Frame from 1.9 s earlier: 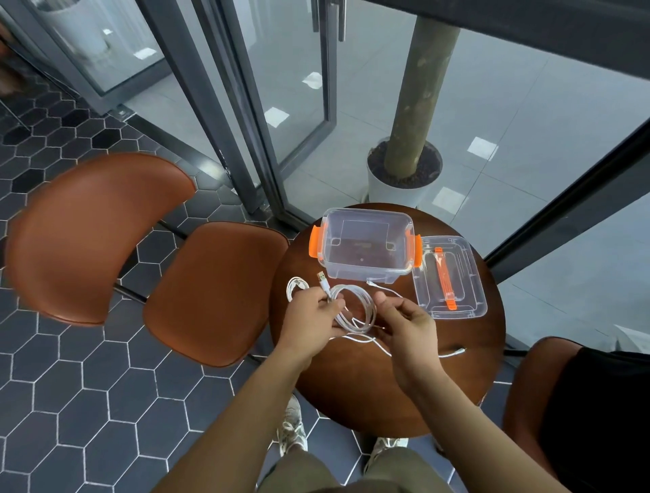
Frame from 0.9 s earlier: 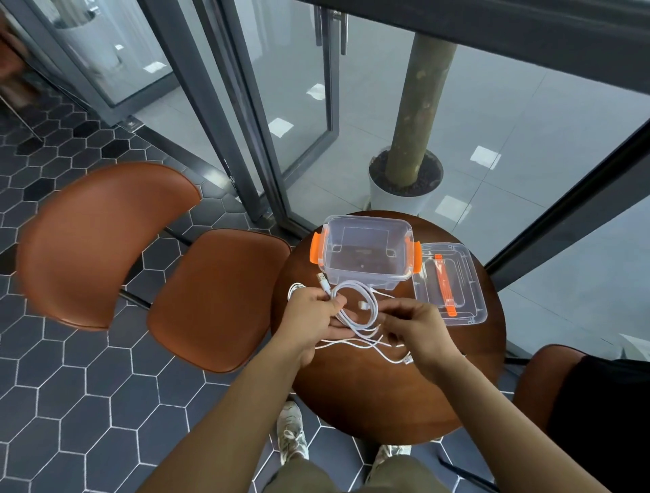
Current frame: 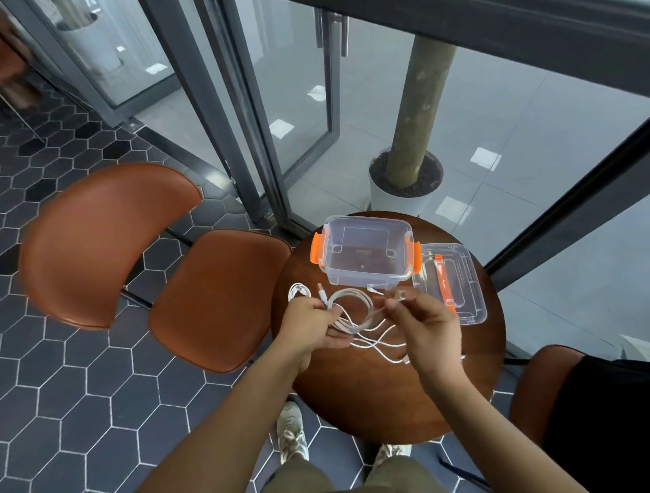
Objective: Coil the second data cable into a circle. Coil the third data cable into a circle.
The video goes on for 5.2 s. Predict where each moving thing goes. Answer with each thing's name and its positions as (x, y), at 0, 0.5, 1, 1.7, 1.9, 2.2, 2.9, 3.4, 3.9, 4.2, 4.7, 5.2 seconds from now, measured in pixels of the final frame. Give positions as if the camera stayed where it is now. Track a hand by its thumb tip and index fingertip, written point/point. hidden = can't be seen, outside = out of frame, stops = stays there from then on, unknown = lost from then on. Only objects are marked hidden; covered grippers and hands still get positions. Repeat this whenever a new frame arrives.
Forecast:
white USB data cable: (350, 310) (358, 316) (363, 331) (356, 348) (358, 348) (354, 349) (341, 344) (317, 348) (284, 337) (292, 338) (299, 338) (297, 334)
left hand: (340, 311)/(342, 317) (346, 313)/(351, 319) (349, 320)/(353, 329) (336, 335)/(337, 348) (340, 333)/(342, 345) (339, 334)/(337, 349) (331, 335)/(334, 342) (300, 345)/(305, 337) (270, 341)/(277, 334) (279, 336)/(283, 329) (277, 339)/(281, 333) (283, 334)/(290, 326)
right hand: (390, 303)/(384, 298) (389, 309)/(387, 310) (372, 328)/(366, 329) (372, 322)/(358, 331) (359, 338)/(358, 329) (359, 335)/(365, 328) (349, 341)/(349, 331) (326, 345)/(328, 340) (293, 334)/(294, 329) (304, 335)/(304, 327) (314, 330)/(311, 324) (337, 322)/(332, 318)

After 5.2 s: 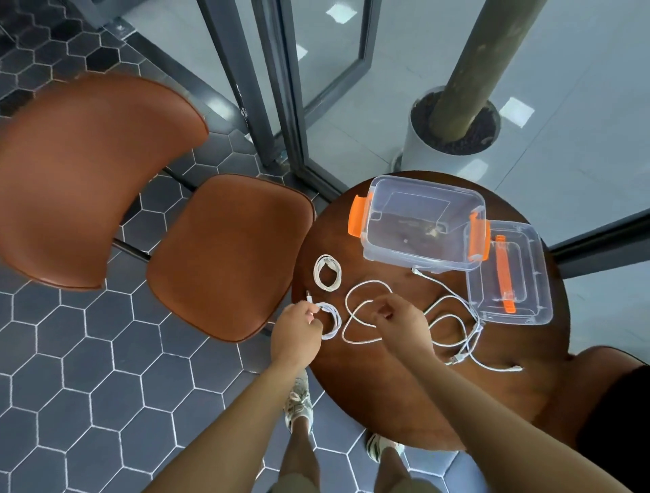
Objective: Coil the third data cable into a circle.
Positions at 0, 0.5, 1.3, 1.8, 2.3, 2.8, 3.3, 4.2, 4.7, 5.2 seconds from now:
white USB data cable: (435, 325) (435, 325) (435, 325) (449, 350) (491, 388) (453, 343) (428, 321) (420, 311) (408, 334) (396, 319)
left hand: (310, 321)/(318, 311) (378, 326)/(381, 316) (414, 346)/(418, 329) (454, 345)/(450, 344) (473, 296)/(478, 303) (419, 207)/(443, 210) (415, 243)/(433, 265) (400, 258)/(427, 263) (418, 261)/(443, 286) (410, 292)/(432, 314)
right hand: (379, 313)/(372, 307) (465, 339)/(457, 334) (486, 366)/(475, 352) (461, 349)/(466, 354) (538, 324)/(522, 332) (496, 358)/(498, 367) (463, 311)/(462, 324) (449, 325)/(447, 328) (430, 329)/(440, 341) (441, 271)/(454, 276)

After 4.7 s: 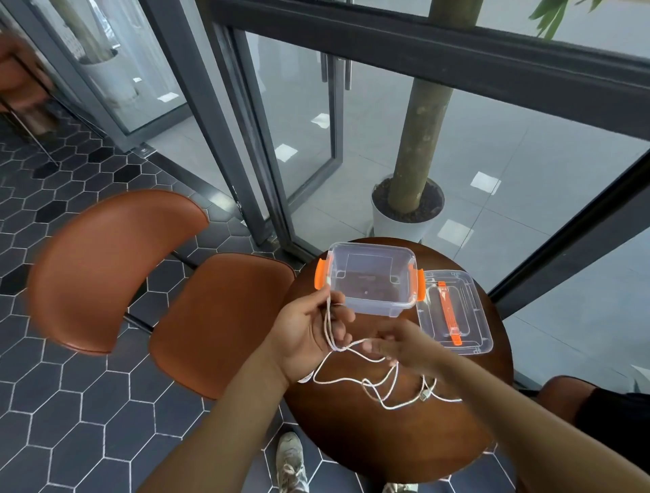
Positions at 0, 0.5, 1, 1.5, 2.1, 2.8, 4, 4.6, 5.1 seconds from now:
white USB data cable: (338, 344) (329, 333) (324, 304) (334, 316) (327, 328) (315, 298) (340, 320) (339, 304) (354, 306)
left hand: (330, 287)/(345, 301) (336, 313)/(355, 328) (319, 284)/(343, 281) (318, 275)/(331, 289) (327, 302)/(349, 313) (302, 267)/(317, 269) (343, 288)/(358, 302) (338, 296)/(341, 309) (352, 306)/(355, 315)
right hand: (360, 343)/(368, 352) (353, 296)/(357, 296) (327, 321)/(334, 324) (364, 333)/(374, 344) (334, 294)/(337, 297) (351, 345)/(352, 354) (352, 321)/(352, 321) (366, 321)/(356, 328) (372, 324)/(371, 321)

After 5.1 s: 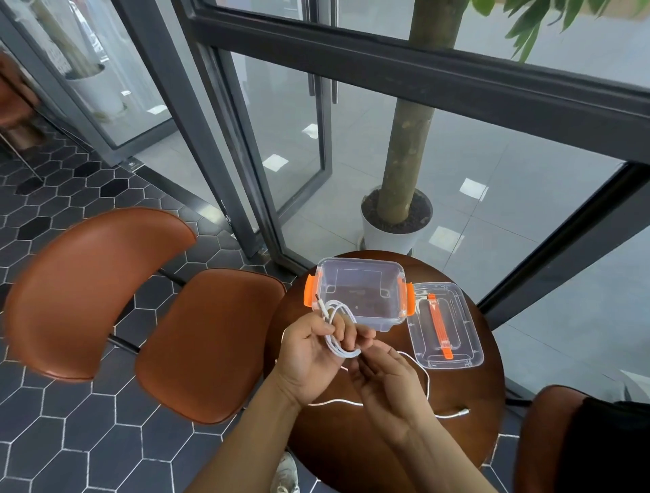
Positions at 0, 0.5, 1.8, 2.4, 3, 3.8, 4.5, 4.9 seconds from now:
white USB data cable: (340, 329) (335, 321) (342, 306) (372, 341) (364, 352) (367, 337) (358, 341) (356, 358)
left hand: (337, 330)/(341, 339) (337, 312)/(332, 334) (327, 311)/(339, 313) (357, 332)/(367, 337) (349, 338)/(346, 357) (347, 329)/(359, 316) (339, 329)/(343, 320) (340, 340)/(347, 321)
right hand: (359, 347)/(359, 343) (370, 340)/(376, 334) (406, 330)/(403, 331) (381, 350)/(371, 337) (368, 345)/(367, 333) (397, 333)/(394, 325) (375, 336)/(377, 334) (368, 350)/(376, 336)

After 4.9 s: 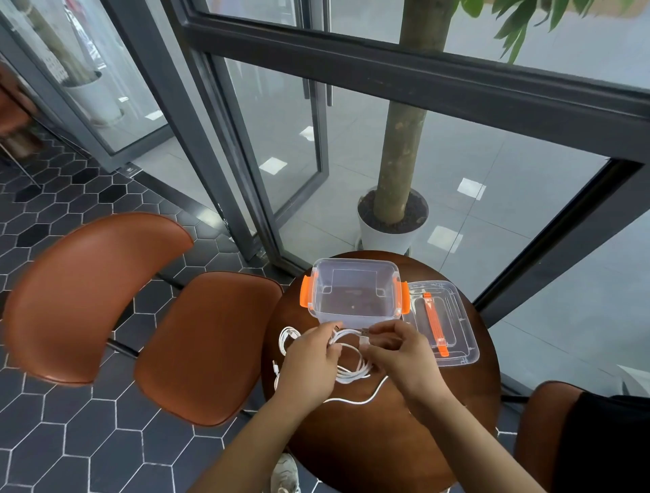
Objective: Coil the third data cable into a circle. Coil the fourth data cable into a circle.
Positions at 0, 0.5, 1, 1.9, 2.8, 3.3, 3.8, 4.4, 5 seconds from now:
white USB data cable: (349, 356) (355, 367) (352, 355) (307, 354) (319, 336) stops
white USB data cable: (371, 398) (371, 398) (371, 398) (371, 398) (371, 398) (371, 398) (368, 383) (367, 359) (372, 398)
left hand: (333, 338)/(341, 320) (339, 352)/(343, 332) (324, 340)/(335, 334) (303, 367)/(306, 356) (317, 356)/(320, 337) (325, 393)/(331, 382) (319, 405)/(327, 395) (326, 372)/(329, 376) (343, 373)/(350, 361)
right hand: (361, 348)/(369, 334) (359, 353)/(352, 346) (367, 350)/(365, 337) (325, 357)/(324, 348) (335, 339)/(336, 334) (344, 382)/(341, 384) (338, 420)/(347, 419) (402, 344)/(396, 342) (356, 360)/(354, 370)

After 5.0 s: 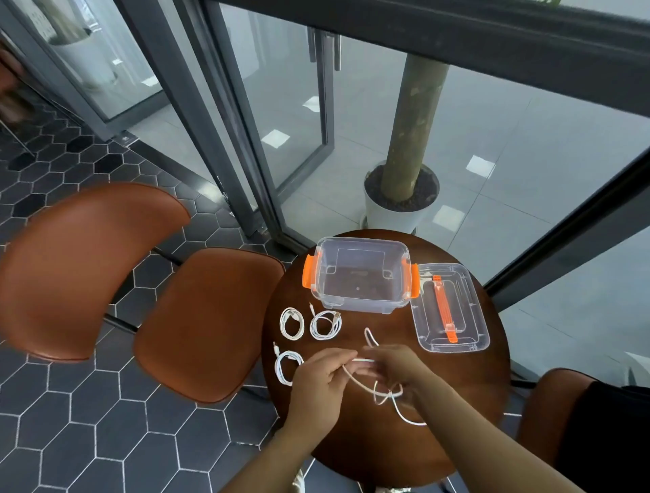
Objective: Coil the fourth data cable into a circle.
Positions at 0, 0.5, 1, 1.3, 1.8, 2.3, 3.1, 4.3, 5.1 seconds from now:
white USB data cable: (378, 386) (383, 404) (372, 354) (392, 358) (342, 337) (336, 328) (353, 335) (329, 342) (323, 345)
left hand: (349, 361)/(356, 349) (332, 310)/(346, 320) (280, 289)/(297, 289) (321, 308)/(331, 329) (314, 307)/(336, 316) (312, 292)/(329, 296) (342, 315)/(357, 334) (311, 294)/(334, 298) (329, 318)/(348, 326)
right hand: (362, 347)/(359, 356) (358, 363)/(361, 378) (376, 354)/(377, 366) (364, 324)/(373, 334) (335, 305)/(335, 310) (341, 328)/(343, 339) (363, 301)/(364, 320) (367, 353)/(377, 366) (345, 316)/(348, 322)

